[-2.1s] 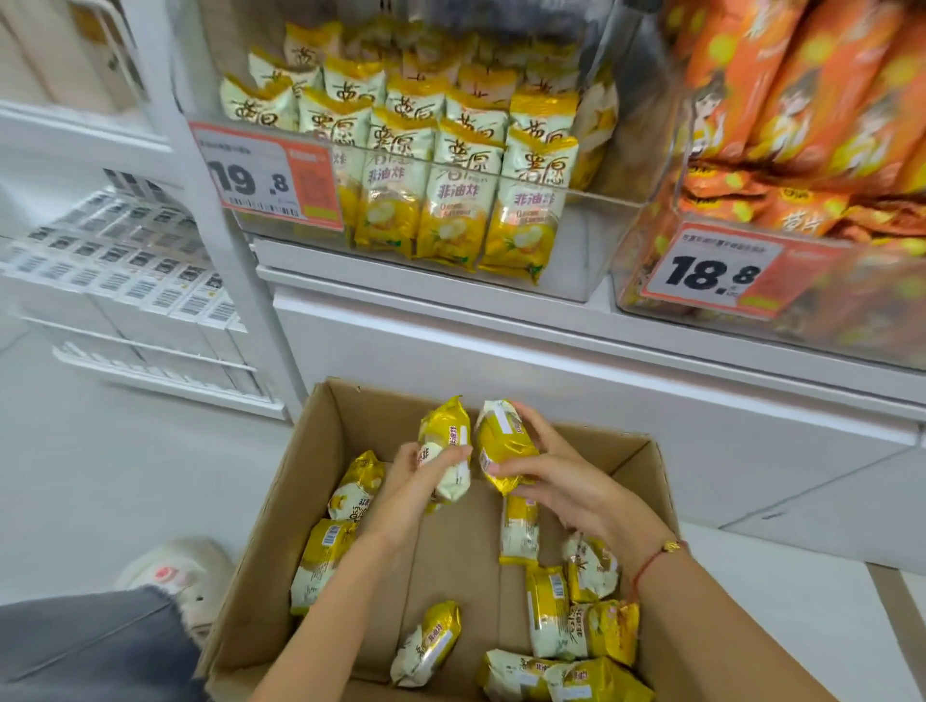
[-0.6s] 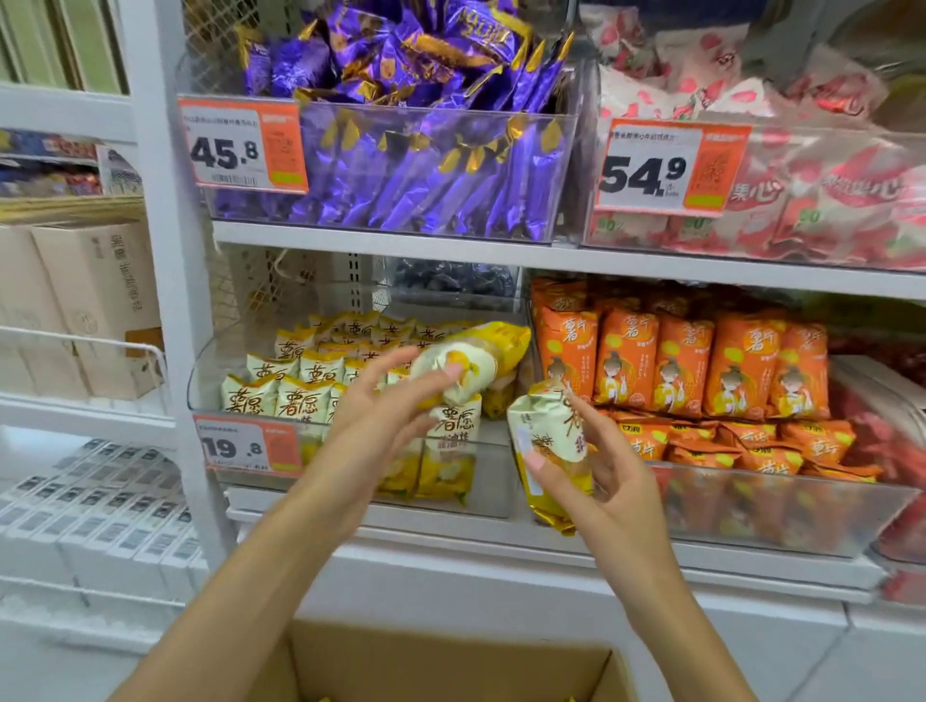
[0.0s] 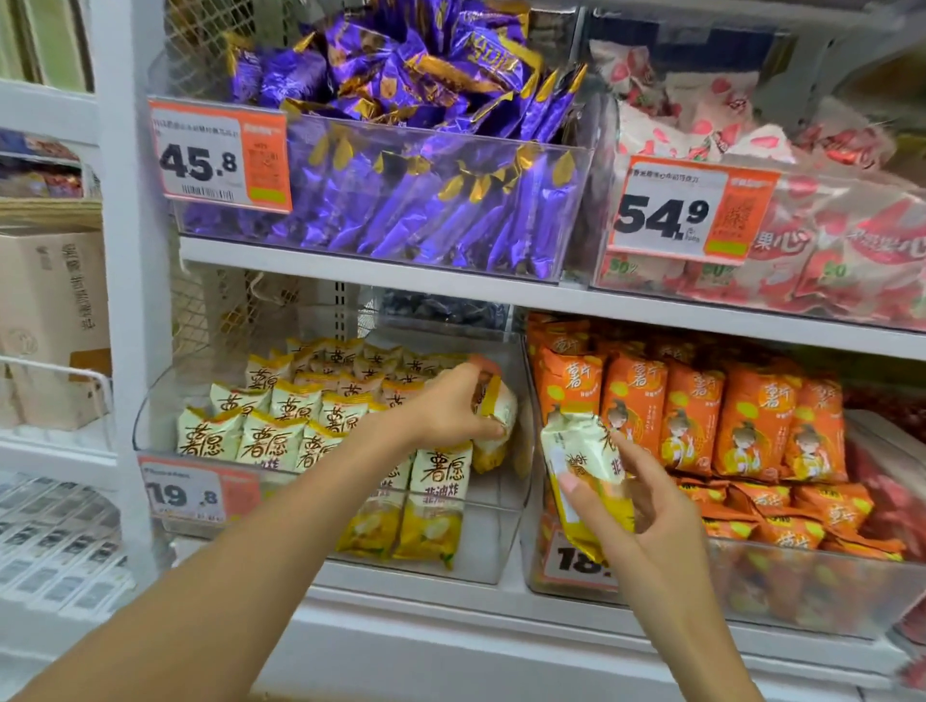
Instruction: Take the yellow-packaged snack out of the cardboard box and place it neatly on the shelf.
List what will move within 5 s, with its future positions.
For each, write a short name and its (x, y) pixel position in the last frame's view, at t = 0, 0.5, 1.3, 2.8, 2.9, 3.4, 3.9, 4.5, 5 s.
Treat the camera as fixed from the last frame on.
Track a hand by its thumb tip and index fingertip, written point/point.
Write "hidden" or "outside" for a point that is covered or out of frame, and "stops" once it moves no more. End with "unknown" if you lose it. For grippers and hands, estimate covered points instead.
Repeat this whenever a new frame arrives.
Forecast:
yellow and white snack pack: (587, 481) (593, 470) (552, 446) (479, 477) (485, 472) (479, 484) (486, 477) stops
left hand: (504, 433)/(494, 374) (501, 400)/(496, 392) (552, 410)/(509, 372) (432, 452)/(445, 439) (432, 449)/(443, 437) (406, 445)/(409, 413) (308, 435)/(319, 407) (291, 531)/(302, 506) outside
right hand: (565, 481)/(595, 427) (567, 470)/(603, 413) (522, 485)/(578, 420) (474, 445)/(474, 432) (485, 458)/(487, 438) (464, 469)/(470, 447) (389, 446)/(405, 406) (403, 565)/(395, 532) outside

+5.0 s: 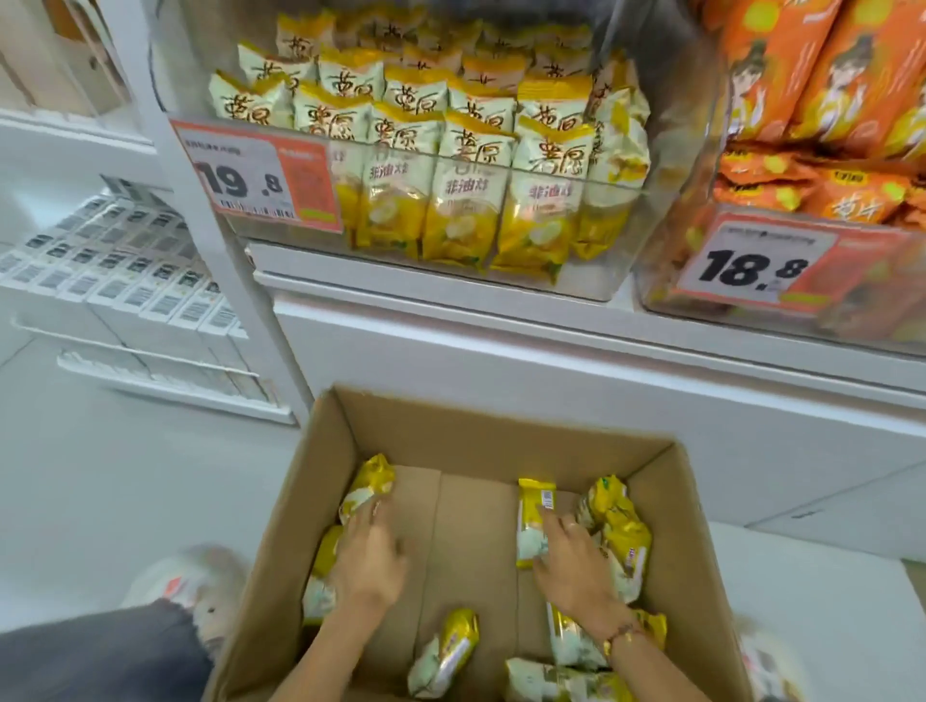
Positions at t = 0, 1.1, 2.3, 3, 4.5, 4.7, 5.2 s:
yellow and white snack pack: (366, 488) (446, 454) outside (209, 11) (217, 9) (219, 11) (226, 13)
yellow and white snack pack: (534, 521) (509, 476) outside outside outside outside outside
left hand: (396, 540)/(385, 484) (449, 438)/(453, 440) (259, 1)/outside outside (235, 17)/outside (237, 17)/outside (236, 17)/outside
right hand: (533, 548)/(539, 495) (519, 465)/(489, 467) outside outside outside outside outside

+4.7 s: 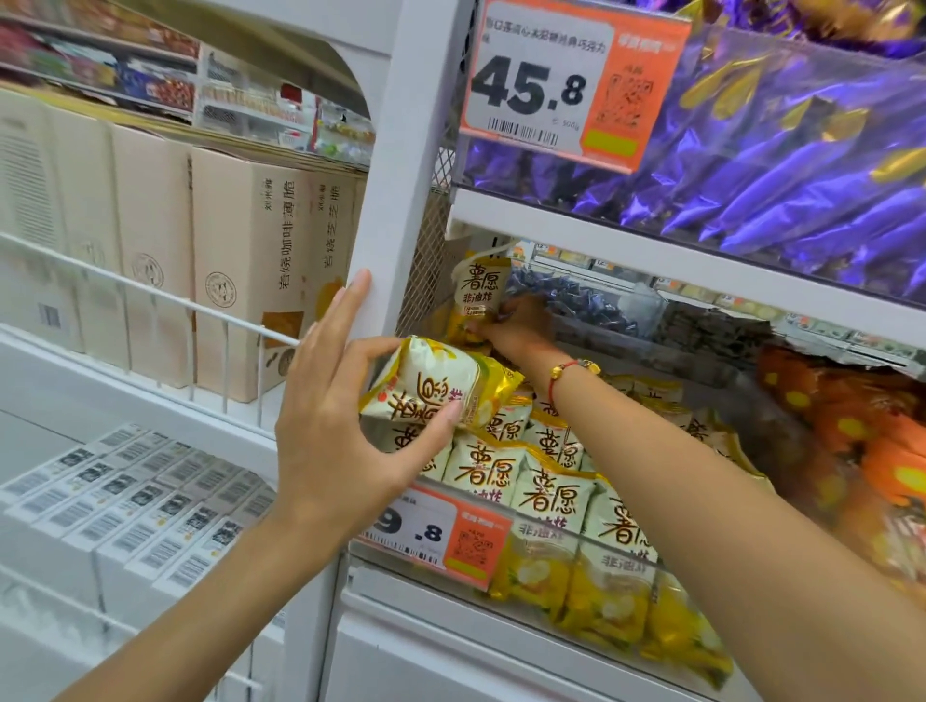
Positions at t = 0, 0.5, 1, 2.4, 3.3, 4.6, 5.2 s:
yellow and white snack pack: (438, 385) (446, 387) (519, 374) (519, 305) stops
left hand: (458, 398)/(412, 351) (461, 402)/(420, 357) (461, 353)/(416, 270) (423, 362)/(365, 264) outside outside outside
right hand: (465, 323)/(482, 314) (516, 323)/(504, 314) (540, 380)/(521, 350) (525, 358)/(557, 319) outside outside outside

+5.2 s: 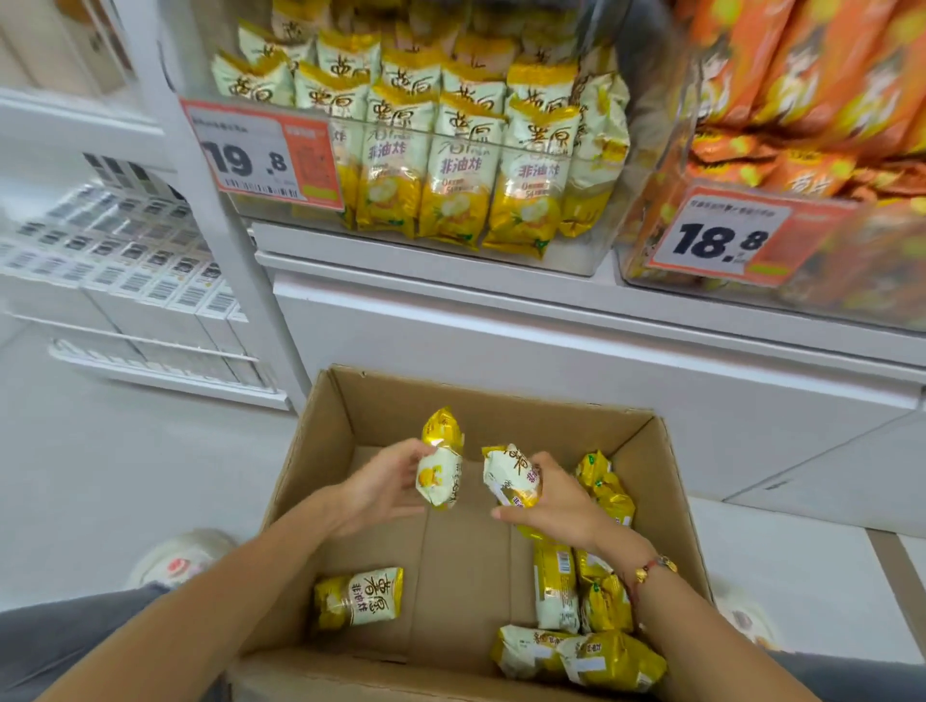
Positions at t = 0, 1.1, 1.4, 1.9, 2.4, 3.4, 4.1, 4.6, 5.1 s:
yellow and white snack pack: (440, 457) outside outside outside outside outside outside outside outside
yellow and white snack pack: (514, 481) outside outside outside outside outside stops
left hand: (439, 452)/(453, 467) outside outside outside outside outside (326, 66)/(328, 86) (326, 66)/(332, 90) (322, 73)/(328, 98)
right hand: (489, 513)/(517, 473) outside outside outside outside outside outside outside (473, 1)/outside

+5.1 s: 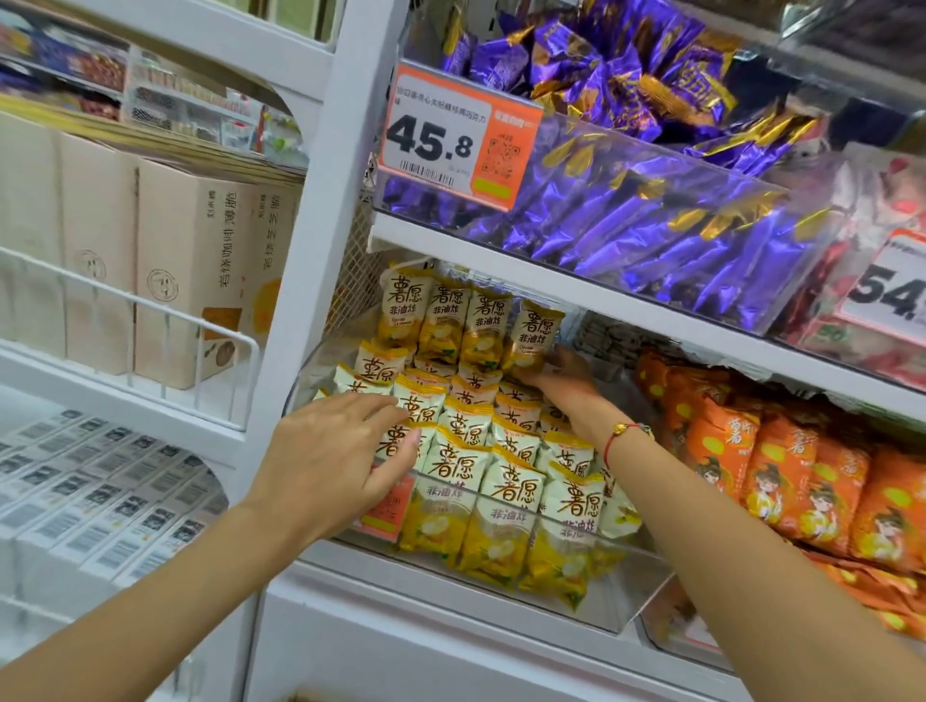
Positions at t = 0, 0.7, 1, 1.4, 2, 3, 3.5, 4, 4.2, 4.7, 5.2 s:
yellow and white snack pack: (532, 339) (548, 349) (533, 341) stops
yellow and white snack pack: hidden hidden hidden hidden hidden outside outside outside outside (538, 453) (466, 382)
yellow and white snack pack: hidden hidden hidden hidden hidden outside outside outside outside (687, 550) (600, 365)
left hand: (413, 433)/(399, 433) (420, 419)/(398, 392) (412, 418)/(398, 407) (410, 419)/(396, 411) (405, 417)/(394, 406) outside outside outside outside (562, 388)/(545, 413) (487, 355)/(460, 340)
right hand: (510, 367)/(536, 344) (560, 403)/(567, 368) (519, 359)/(543, 335) (513, 363)/(539, 323) (518, 404)/(529, 356) outside outside outside outside (655, 564)/(603, 508) (576, 367)/(593, 358)

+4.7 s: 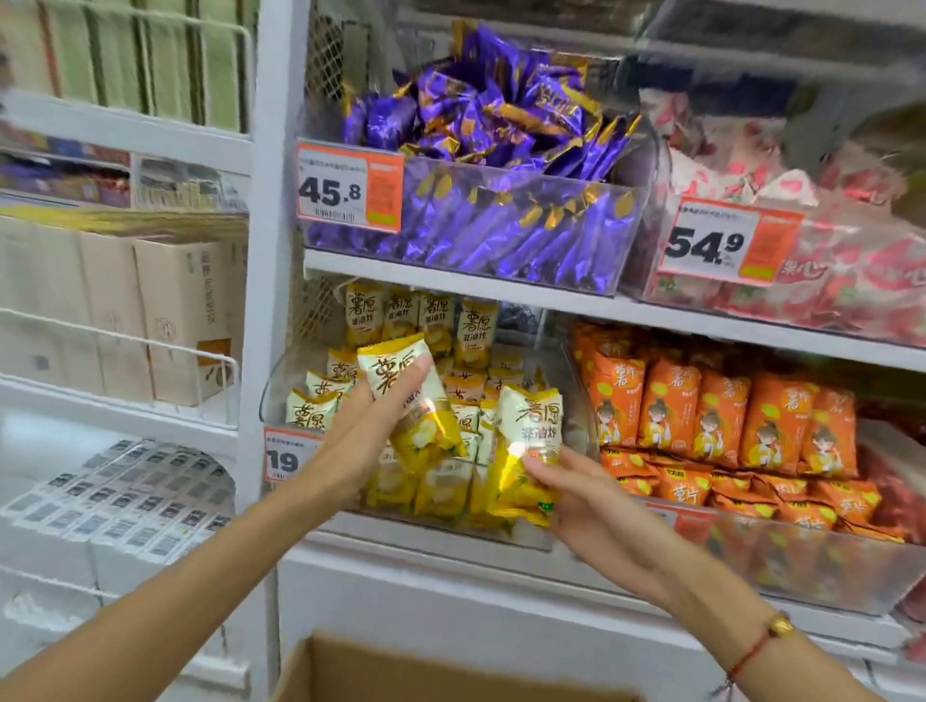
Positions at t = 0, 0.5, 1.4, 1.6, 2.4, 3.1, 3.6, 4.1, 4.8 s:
yellow and white snack pack: (409, 400) (391, 364) (392, 366) (391, 366) (390, 366) (328, 376) (331, 380) (334, 359) (374, 308)
yellow and white snack pack: (525, 453) (510, 337) (504, 330) stops
left hand: (430, 354)/(434, 376) (406, 342)/(393, 335) (406, 343)/(383, 339) (404, 341)/(382, 341) (403, 337)/(385, 342) (338, 350)/(343, 352) (350, 348)/(347, 354) (357, 321)/(356, 325) (297, 357)/(253, 297)
right hand: (512, 469)/(499, 443) (497, 342)/(516, 333) (497, 344)/(514, 339) (493, 354)/(516, 341) (459, 358)/(476, 320) (373, 341)/(375, 312) (372, 331)/(374, 315) (337, 383)/(337, 375) (354, 314)/(377, 321)

